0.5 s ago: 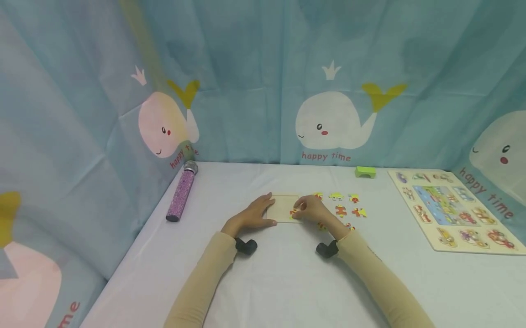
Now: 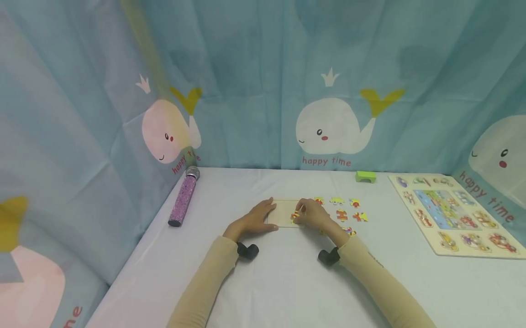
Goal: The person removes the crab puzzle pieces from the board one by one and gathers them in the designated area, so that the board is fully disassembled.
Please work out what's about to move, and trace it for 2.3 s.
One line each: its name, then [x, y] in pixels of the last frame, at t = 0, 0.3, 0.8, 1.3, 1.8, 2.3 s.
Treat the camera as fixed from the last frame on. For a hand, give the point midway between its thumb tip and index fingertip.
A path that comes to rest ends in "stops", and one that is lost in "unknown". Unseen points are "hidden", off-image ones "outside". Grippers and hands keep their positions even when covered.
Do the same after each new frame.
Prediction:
yellow and red crab puzzle piece: [295, 218] [296, 219] [309, 213] [349, 215] [368, 230] hidden
right hand: [291, 218] [293, 214] [306, 207] [347, 210] [364, 225] unknown

